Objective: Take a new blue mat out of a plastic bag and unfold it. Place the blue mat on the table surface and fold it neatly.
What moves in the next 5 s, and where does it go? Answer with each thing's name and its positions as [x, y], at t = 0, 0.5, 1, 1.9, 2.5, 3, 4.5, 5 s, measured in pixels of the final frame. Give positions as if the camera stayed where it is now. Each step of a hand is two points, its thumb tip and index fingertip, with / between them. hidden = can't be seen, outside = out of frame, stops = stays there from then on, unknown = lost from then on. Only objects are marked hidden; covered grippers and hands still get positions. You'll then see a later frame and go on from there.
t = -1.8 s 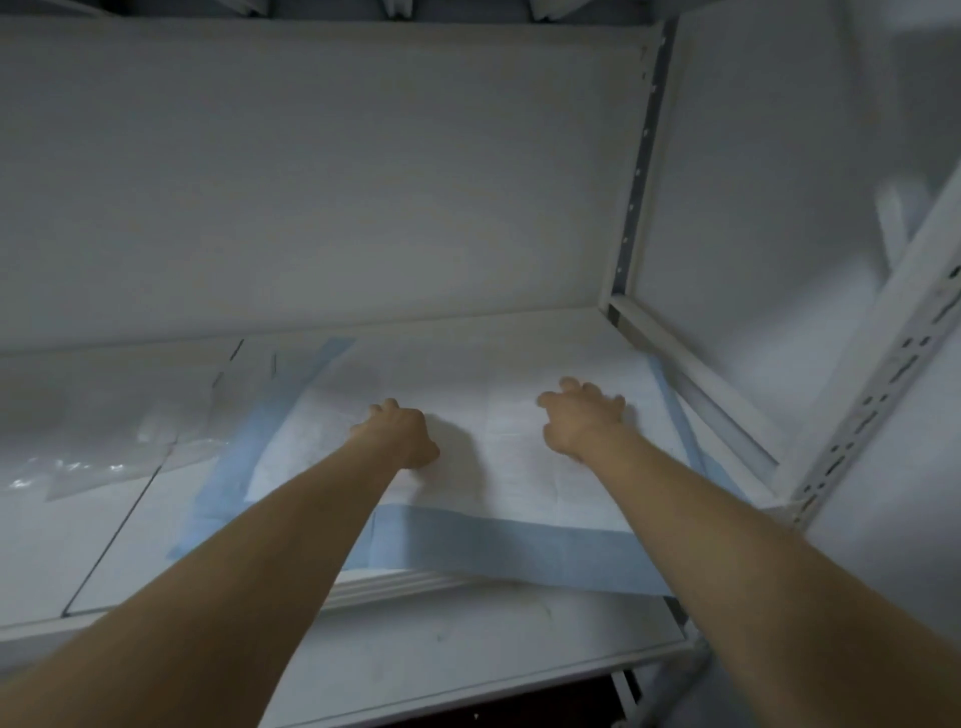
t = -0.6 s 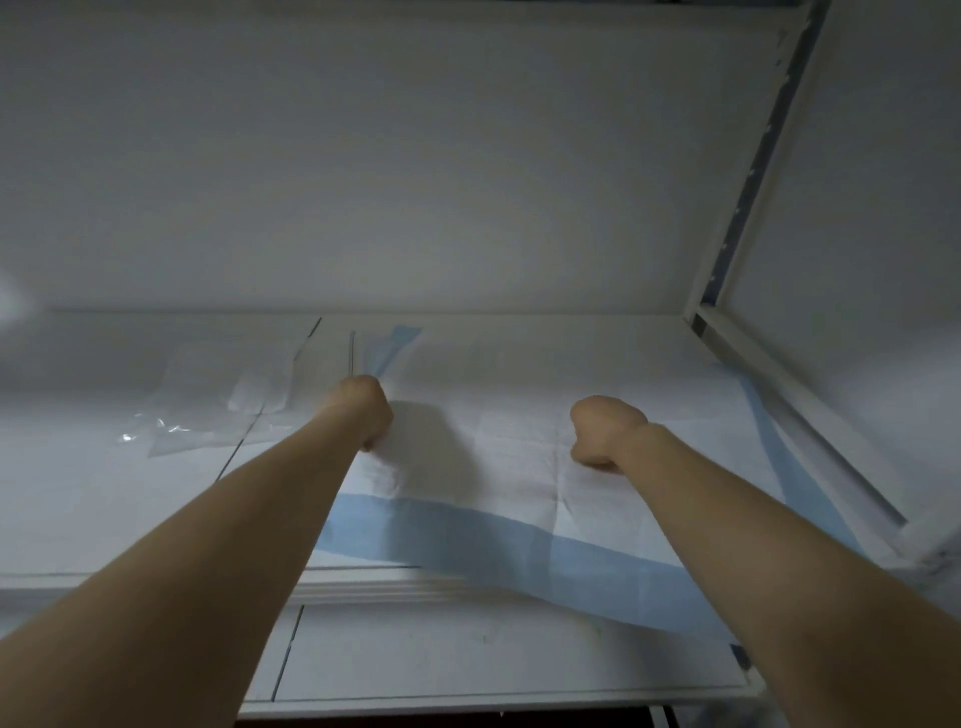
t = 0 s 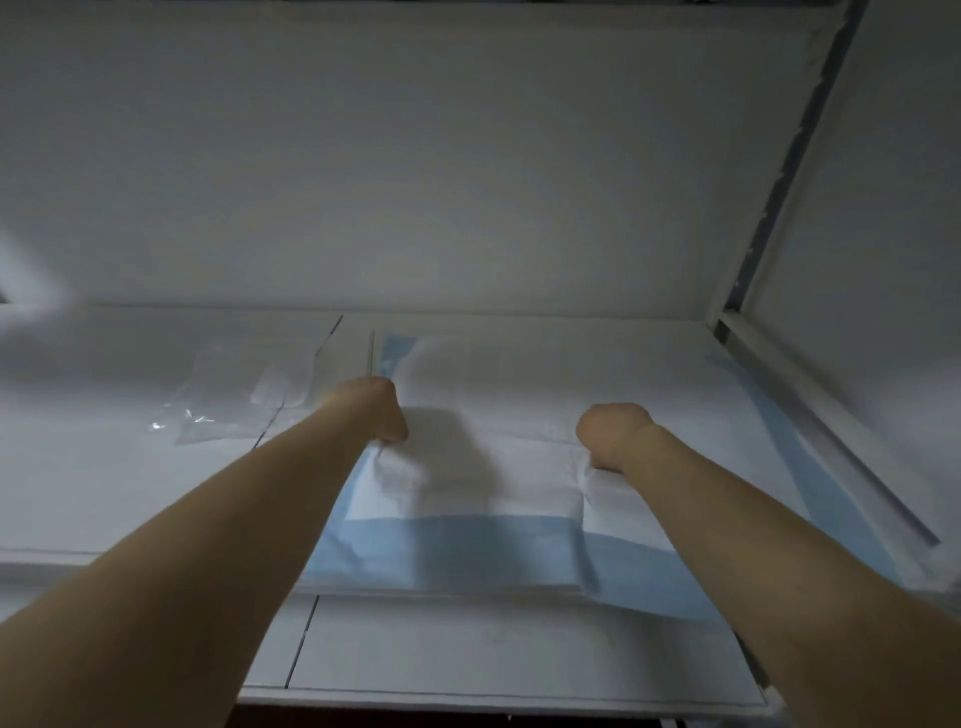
white mat with blue border: [571, 447] [570, 448] [577, 456] [574, 451] [577, 456] [581, 452] [592, 451] [584, 447]
left hand: [387, 433]/[378, 436] [477, 424]/[449, 403] [524, 423]/[495, 380] [524, 426]/[476, 360] [514, 411]/[455, 379] [532, 488]/[517, 409] [605, 485]/[552, 429] [596, 467]/[573, 438]
right hand: [601, 442]/[595, 439] [606, 450]/[610, 442] [578, 408]/[599, 381] [588, 382]/[637, 362] [591, 395]/[626, 378] [552, 492]/[543, 403] [631, 451]/[641, 419] [611, 455]/[605, 425]

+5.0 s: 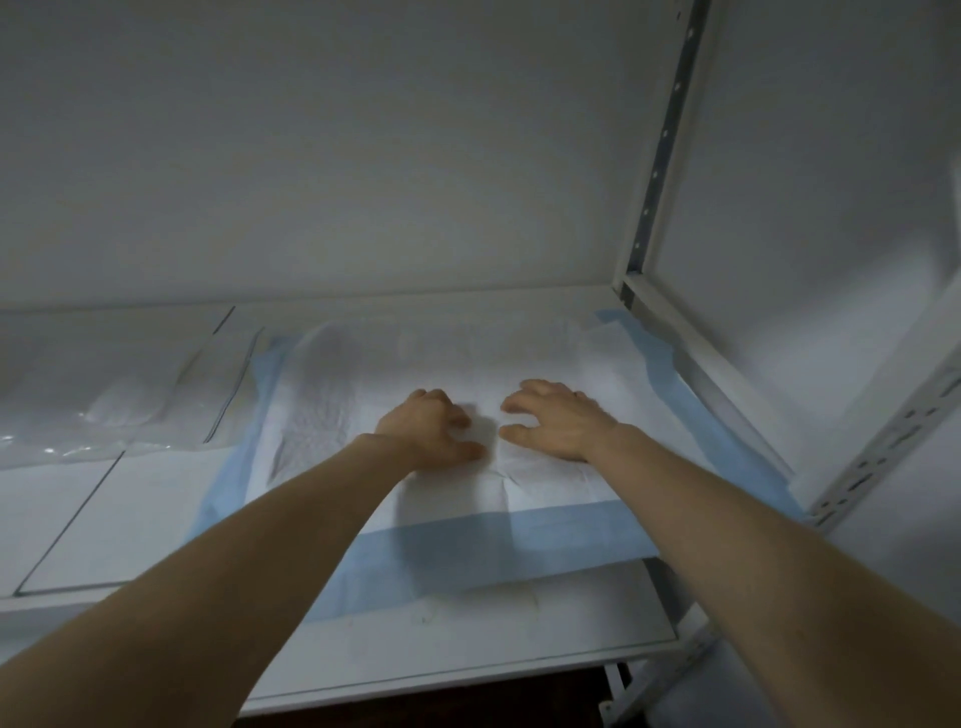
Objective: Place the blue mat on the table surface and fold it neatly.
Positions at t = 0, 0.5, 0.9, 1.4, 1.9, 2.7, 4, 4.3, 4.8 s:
white mat with blue border: [478, 423] [475, 423] [470, 418] [466, 415] [476, 409] [475, 409] [459, 411] [464, 410] [465, 403]
left hand: [488, 443]/[469, 415] [471, 521]/[453, 487] [453, 499]/[455, 481] [431, 501]/[445, 479] [365, 470]/[394, 443] [263, 459]/[304, 433] [496, 479]/[496, 459] [492, 475]/[496, 449] [502, 450]/[511, 425]
right hand: [501, 429]/[500, 398] [495, 442]/[494, 404] [489, 495]/[487, 485] [500, 494]/[492, 477] [508, 467]/[506, 456] [516, 475]/[503, 469] [525, 488]/[530, 473] [563, 479]/[542, 452] [572, 453]/[548, 435]

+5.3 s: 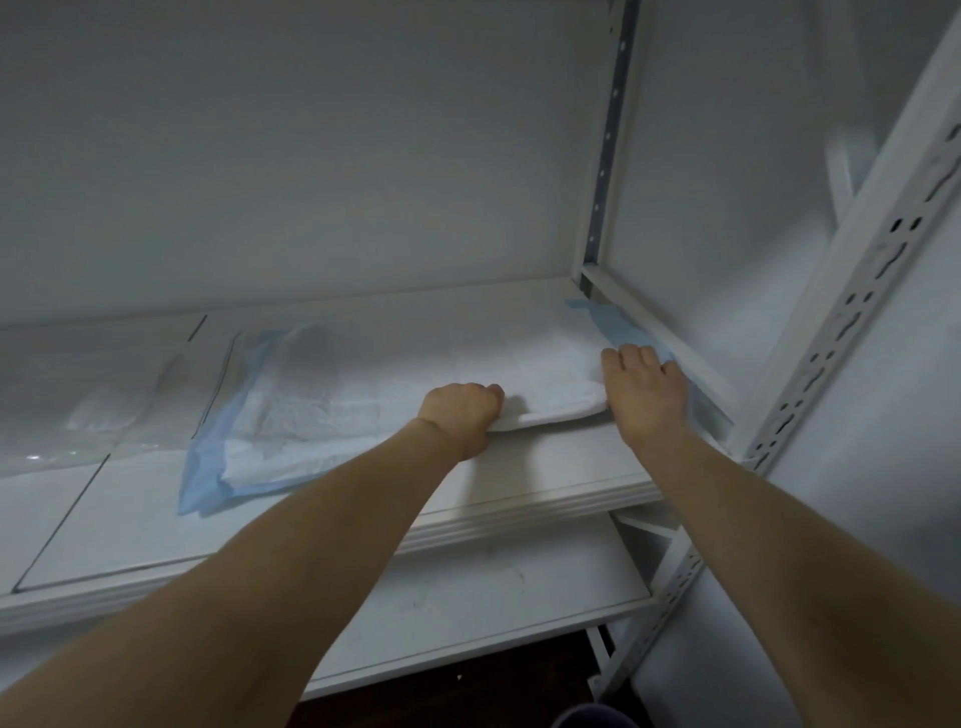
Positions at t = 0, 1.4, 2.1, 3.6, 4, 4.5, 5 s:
left hand: [476, 421]/[483, 399] [480, 420]/[486, 397] [481, 420]/[487, 400] [403, 465]/[431, 427] [397, 474]/[406, 428] [300, 461]/[325, 438] [237, 493]/[230, 402]
right hand: [628, 398]/[615, 359] [589, 390]/[602, 390] [527, 429]/[508, 385] [543, 421]/[523, 415] [408, 453]/[414, 443] [365, 464]/[356, 461] [284, 484]/[295, 454]

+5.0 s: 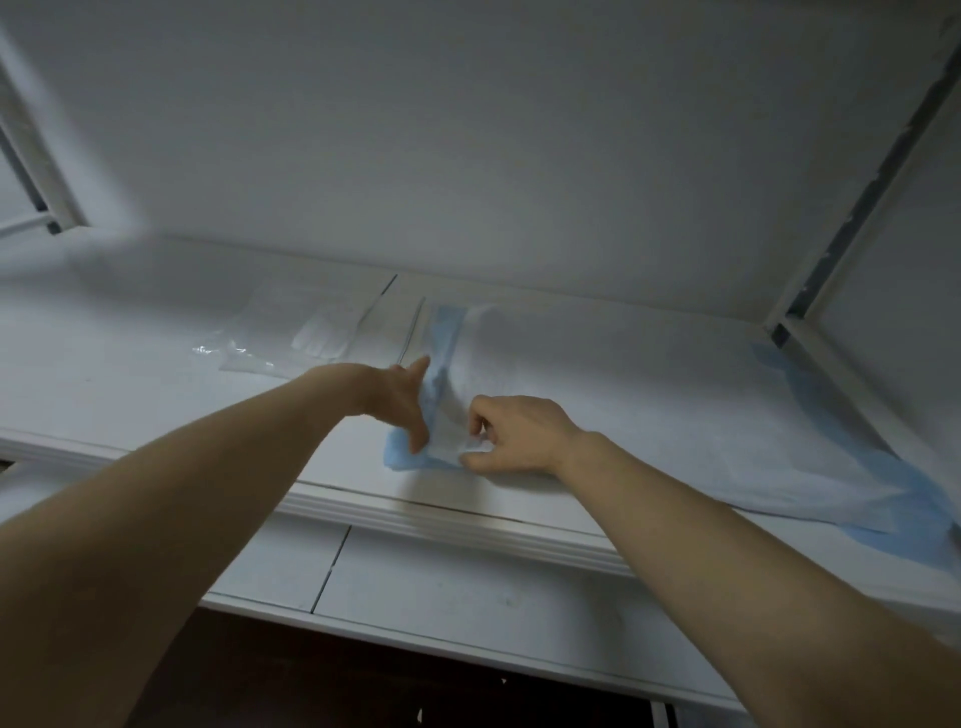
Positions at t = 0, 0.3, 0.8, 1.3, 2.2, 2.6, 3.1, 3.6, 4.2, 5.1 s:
left hand: [422, 451]/[425, 363] [423, 413]/[405, 419] [438, 392]/[419, 406] [418, 424]/[418, 405] [402, 360]/[413, 355] [434, 397]/[443, 408] [441, 401]/[447, 410] [473, 394]/[474, 413] [447, 371]/[438, 380] [474, 370]/[465, 368]
right hand: [465, 456]/[476, 431] [467, 455]/[473, 434] [480, 460]/[474, 435] [481, 453]/[480, 435] [470, 460]/[472, 434] [466, 457]/[482, 442] [468, 439]/[474, 429] [463, 449]/[474, 424] [473, 445]/[474, 426] [455, 399]/[474, 375]

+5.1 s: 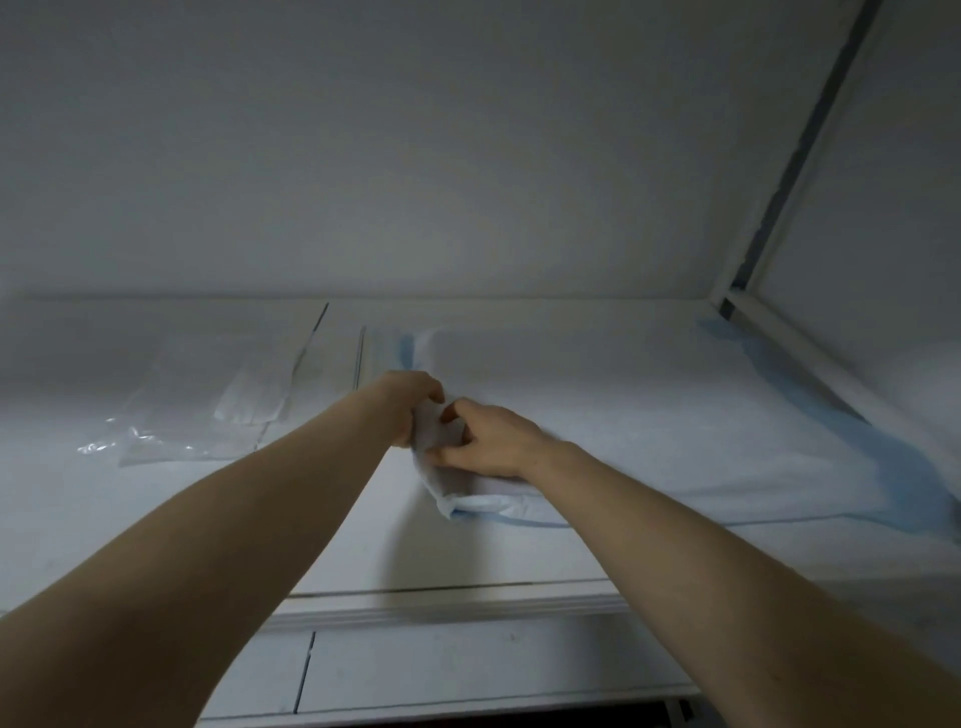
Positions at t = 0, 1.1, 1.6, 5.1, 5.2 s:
white mat with blue border: [623, 420] [618, 417] [608, 412] [622, 399] [616, 396]
left hand: [441, 408]/[429, 405] [451, 367]/[432, 363] [452, 371]/[439, 372] [823, 512]/[819, 462] [841, 521]/[825, 447]
right hand: [427, 450]/[442, 414] [416, 426]/[446, 395] [426, 404]/[448, 393] unknown

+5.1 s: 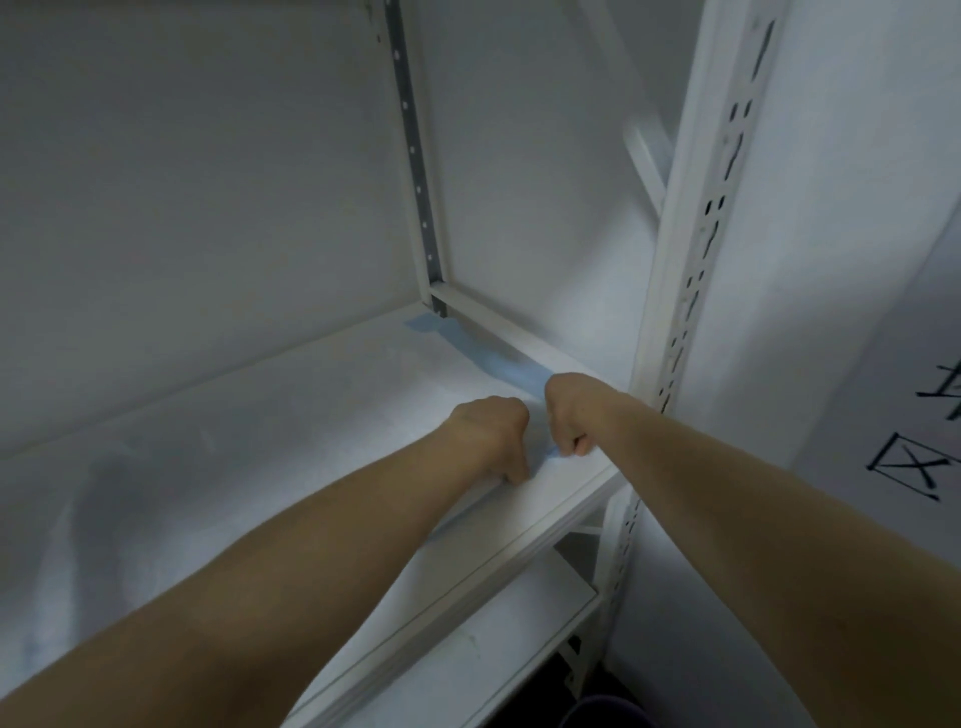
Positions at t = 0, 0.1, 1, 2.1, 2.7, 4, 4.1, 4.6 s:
white mat with blue border: [315, 458] [311, 456] [301, 463] [286, 448] [288, 464] stops
left hand: [520, 473]/[511, 426] [533, 475]/[511, 410] [498, 443]/[491, 382] [493, 418]/[472, 366] [494, 460]/[480, 384] [473, 456]/[482, 377] [469, 457]/[486, 381] [483, 445]/[474, 401]

